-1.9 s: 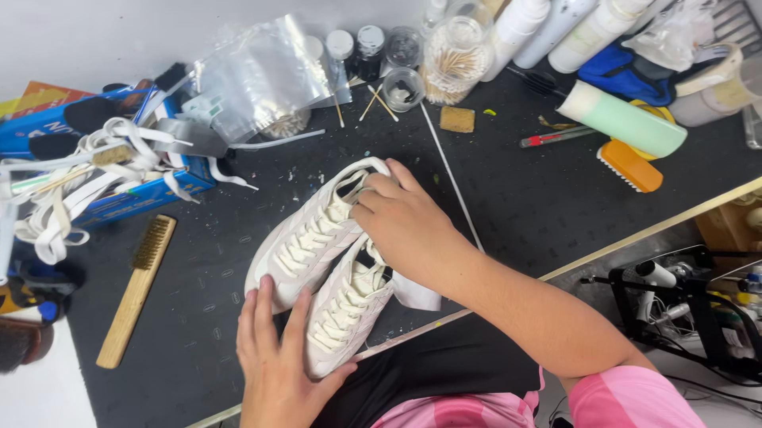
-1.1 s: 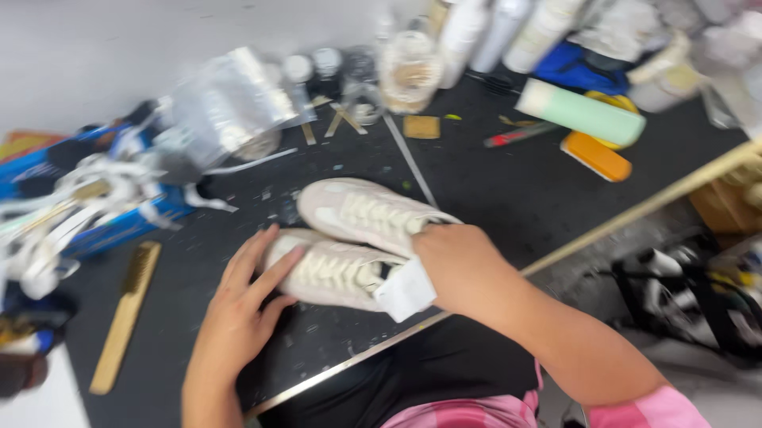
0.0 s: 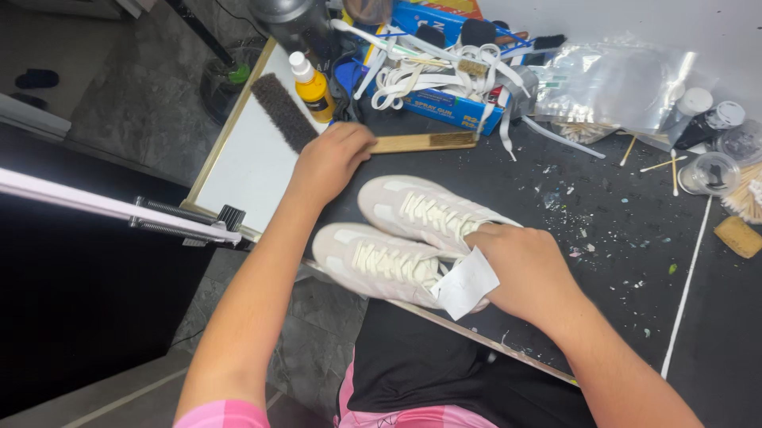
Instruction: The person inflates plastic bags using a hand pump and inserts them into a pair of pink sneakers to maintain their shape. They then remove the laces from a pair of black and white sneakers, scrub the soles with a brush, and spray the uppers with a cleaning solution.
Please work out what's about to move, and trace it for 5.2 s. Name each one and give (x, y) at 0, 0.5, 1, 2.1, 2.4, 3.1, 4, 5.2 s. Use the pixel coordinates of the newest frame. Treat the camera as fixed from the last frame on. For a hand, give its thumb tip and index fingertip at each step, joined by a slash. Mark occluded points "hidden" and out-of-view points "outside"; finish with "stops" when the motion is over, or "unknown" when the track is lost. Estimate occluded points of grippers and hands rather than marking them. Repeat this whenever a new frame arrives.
pale pink sneaker: (429, 214) (392, 190) (387, 189) (364, 174) (368, 173) (359, 176) stops
pale pink sneaker with tag: (383, 265) (340, 236) (339, 225) (339, 218) (360, 215) (406, 204) stops
long wooden wire brush: (417, 143) (397, 145) stops
dark horsehair shoe brush: (283, 112) (268, 117) (267, 78) (261, 73) stops
black and white sneaker with tag: hidden hidden hidden hidden hidden outside outside (590, 277)
left hand: (369, 154)/(369, 142) (295, 162)/(260, 131) (275, 117)/(263, 78) (291, 174)/(292, 140) (323, 165)/(323, 130) (401, 124)/(406, 96) outside (512, 340)/(501, 316)
right hand: (482, 272)/(471, 248) (428, 237)/(418, 215) (420, 234)/(425, 188) (416, 218)/(428, 170) (420, 214)/(438, 156) (432, 220)/(439, 166) (608, 291)/(604, 277) (654, 278)/(685, 239)

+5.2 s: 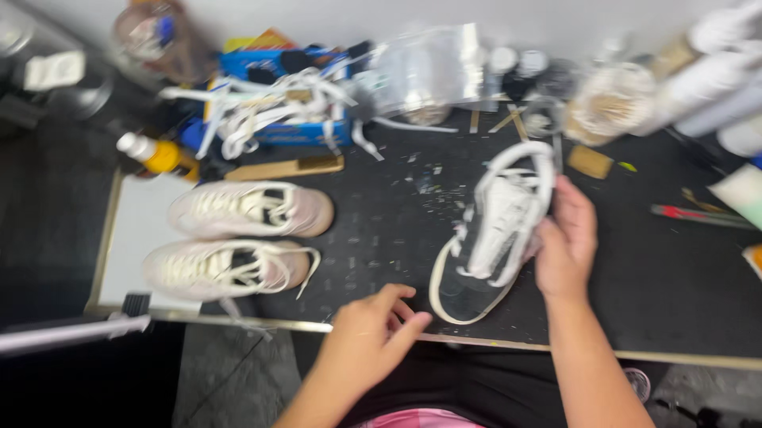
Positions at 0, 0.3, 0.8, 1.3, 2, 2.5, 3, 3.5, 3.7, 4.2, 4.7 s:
pale pink sneaker: (250, 210) (250, 210) (258, 204) (223, 200) (204, 205) stops
pale pink sneaker with tag: (226, 269) (262, 254) (222, 256) (198, 249) (175, 251) stops
black and white sneaker with tag: (494, 235) (499, 230) (509, 233) (516, 236) (523, 232) (515, 232) (515, 232) (521, 225) (521, 226) (500, 225) (509, 221)
white shoelace: (506, 232) (509, 224) (522, 227) (528, 232) (522, 253) (492, 249) (426, 294) (529, 297) (523, 306) (397, 299) (482, 301)
left hand: (418, 311)/(410, 293) (245, 263)/(266, 215) (242, 237)/(264, 231) (193, 233)/(215, 223) (481, 273)/(479, 268) (333, 202)/(347, 211) (327, 310)/(352, 292) (520, 320)/(527, 287) (524, 318)/(515, 310) (321, 325)/(333, 323) (463, 267)/(443, 269)
right hand: (545, 220)/(559, 179) (550, 218)/(563, 183) (559, 222)/(571, 189) (566, 228)/(579, 196) (539, 301)/(542, 294) (624, 287)/(630, 288) (576, 254)/(571, 243) (520, 227)/(537, 203) (524, 230)/(543, 200) (514, 228)/(541, 199) (508, 229)/(541, 205)

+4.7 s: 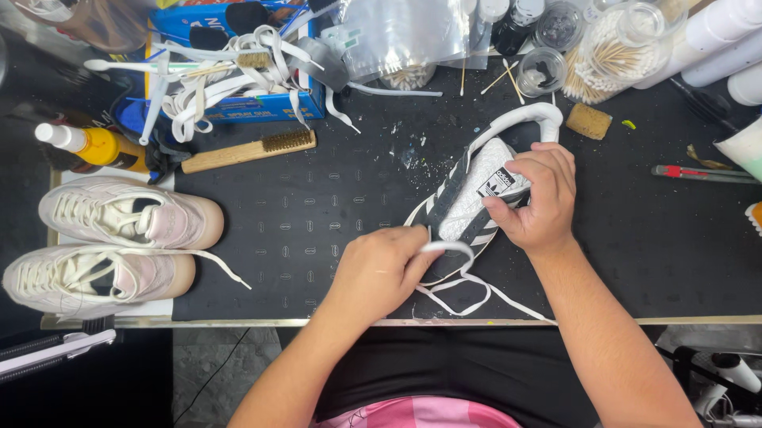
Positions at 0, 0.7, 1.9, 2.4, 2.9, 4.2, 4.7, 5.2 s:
black and white sneaker with tag: (479, 190) (469, 196) (458, 177) (458, 177) (448, 192) (548, 191) (565, 199) (587, 191)
white shoelace: (458, 283) (154, 343) (269, 189) (176, 161) (190, 170) (207, 196) stops
white shoelace: hidden hidden hidden hidden hidden hidden (462, 147) (366, 210)
left hand: (434, 248)/(412, 252) (16, 308)/(76, 321) (250, 142)/(280, 122) (178, 143)/(174, 123) (267, 212)/(259, 198) unknown
right hand: (479, 198)/(512, 166) (476, 187)/(512, 161) (305, 228)/(263, 176) (394, 188)/(378, 174) (471, 172)/(477, 144) (566, 195)/(594, 182) (588, 191)/(624, 159) (461, 192)/(456, 151)

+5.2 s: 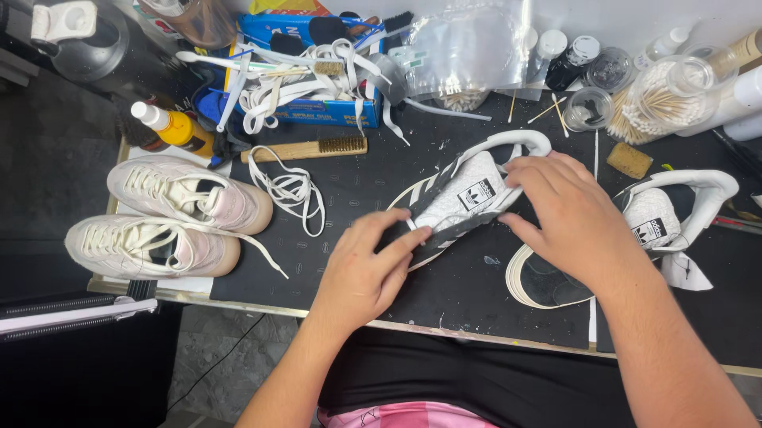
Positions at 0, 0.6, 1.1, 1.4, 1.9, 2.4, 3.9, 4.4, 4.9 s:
black and white sneaker: (464, 200) (458, 195) (462, 204) (465, 193) (471, 189) (468, 191) (468, 190) (468, 184) (464, 186)
white shoelace: (413, 224) (374, 219) (254, 272) (377, 319) (329, 251) (363, 229) (340, 279) (402, 242) (354, 224)
left hand: (404, 258)/(417, 221) (330, 237)/(328, 235) (52, 285)/(47, 289) (310, 225)/(290, 208) (244, 214)/(248, 222) (335, 196)/(336, 183) (284, 229)/(281, 249) (399, 238)/(368, 241) (331, 192)/(330, 195)
right hand: (507, 219)/(509, 179) (509, 209)/(512, 177) (507, 215)/(518, 188) (519, 207)/(517, 174) (528, 197)/(524, 182) (526, 199)/(520, 183) (494, 209)/(514, 190) (484, 209)/(511, 192) (486, 209)/(509, 187)

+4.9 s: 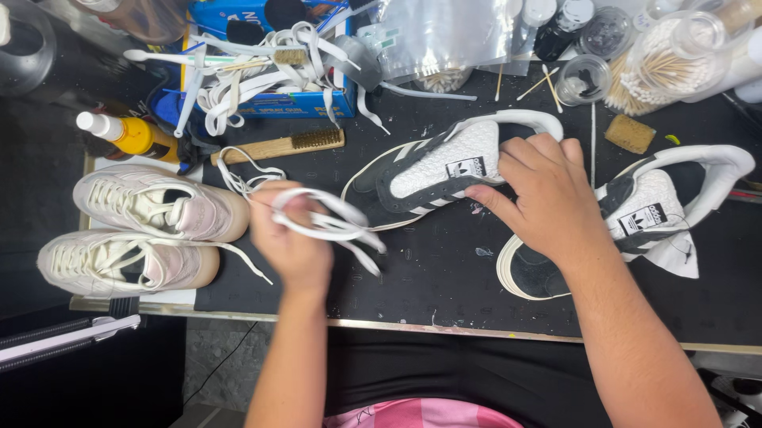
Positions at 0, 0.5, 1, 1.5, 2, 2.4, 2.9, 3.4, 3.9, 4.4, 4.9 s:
black and white sneaker with tag: (637, 216) (637, 216) (637, 216) (629, 218) (635, 200) (650, 247) (649, 244) (605, 290) (467, 271) (440, 255) (440, 255)
black and white sneaker: (443, 172) (468, 167) (468, 167) (468, 167) (468, 167) (468, 167) (486, 150) (471, 160) (501, 127) (518, 140) (518, 140)
white shoelace: (331, 220) (305, 203) (295, 192) stops
orange crepe brush: hidden outside outside (638, 246) (609, 239) (746, 247) (715, 294) (725, 267) (507, 234) (492, 222) (544, 187)
tan suede eraser block: (630, 133) (630, 133) (630, 133) (630, 133) (630, 133) (627, 125) (682, 142) (682, 142) hidden hidden hidden
white paper tag: (676, 256) (676, 256) (676, 256) (687, 251) (733, 177) (725, 199) (740, 230) (620, 223) (442, 208) (432, 198) (437, 192)
left hand: (304, 188)/(304, 192) (290, 202)/(290, 157) (574, 310)/(570, 214) (557, 286)/(553, 198) (573, 286)/(546, 201) (567, 322)/(588, 286) (484, 219)/(503, 169) (443, 226)/(439, 143) (440, 177)/(422, 106) (417, 218)/(406, 213) (414, 208)/(413, 211)
right hand: (469, 196)/(493, 170) outside outside (651, 254)/(653, 237) (644, 255)/(658, 235) (754, 268)/(760, 244) (653, 287)/(697, 261) (663, 292)/(686, 275) (495, 252)/(492, 224) (458, 235)/(470, 212) (482, 198)/(507, 189)

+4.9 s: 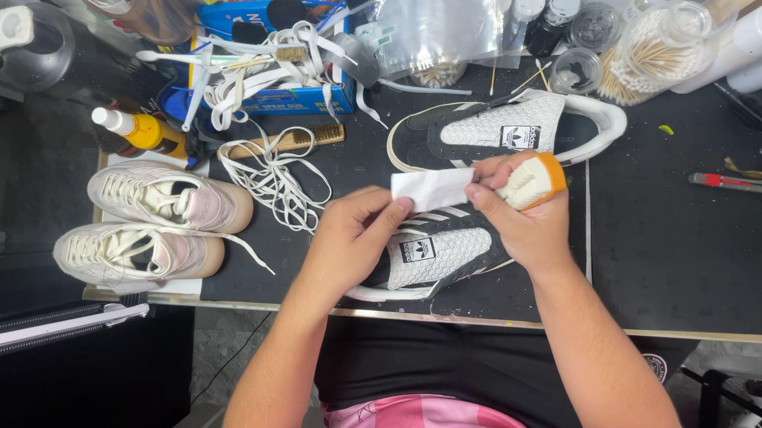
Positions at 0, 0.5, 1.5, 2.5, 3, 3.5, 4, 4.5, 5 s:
black and white sneaker with tag: (431, 253) (431, 253) (436, 240) (448, 249) (434, 258) (453, 239) (451, 237) (451, 242) (459, 244)
orange crepe brush: (533, 181) (553, 232) (513, 229) (603, 202) (555, 223) (571, 218) (565, 227) (563, 234) (500, 255)
white paper tag: (431, 189) (486, 249) (460, 183) (509, 216) (474, 290) (509, 288) (509, 288) (482, 300) (502, 302)
left hand: (406, 203)/(406, 207) (454, 285)/(457, 258) (453, 291)/(472, 197) (443, 305)/(497, 259) (487, 326)/(511, 308) (457, 342)/(471, 334) (456, 337)/(423, 267) (451, 247)/(475, 240) (465, 288)/(471, 274)
right hand: (474, 194)/(498, 184) (543, 244)/(565, 209) (521, 244)/(522, 240) (592, 214)/(596, 209) (555, 239)/(574, 224) (557, 237)/(579, 224) (556, 241)/(575, 230) (558, 247)/(573, 234) (524, 258)/(516, 251)

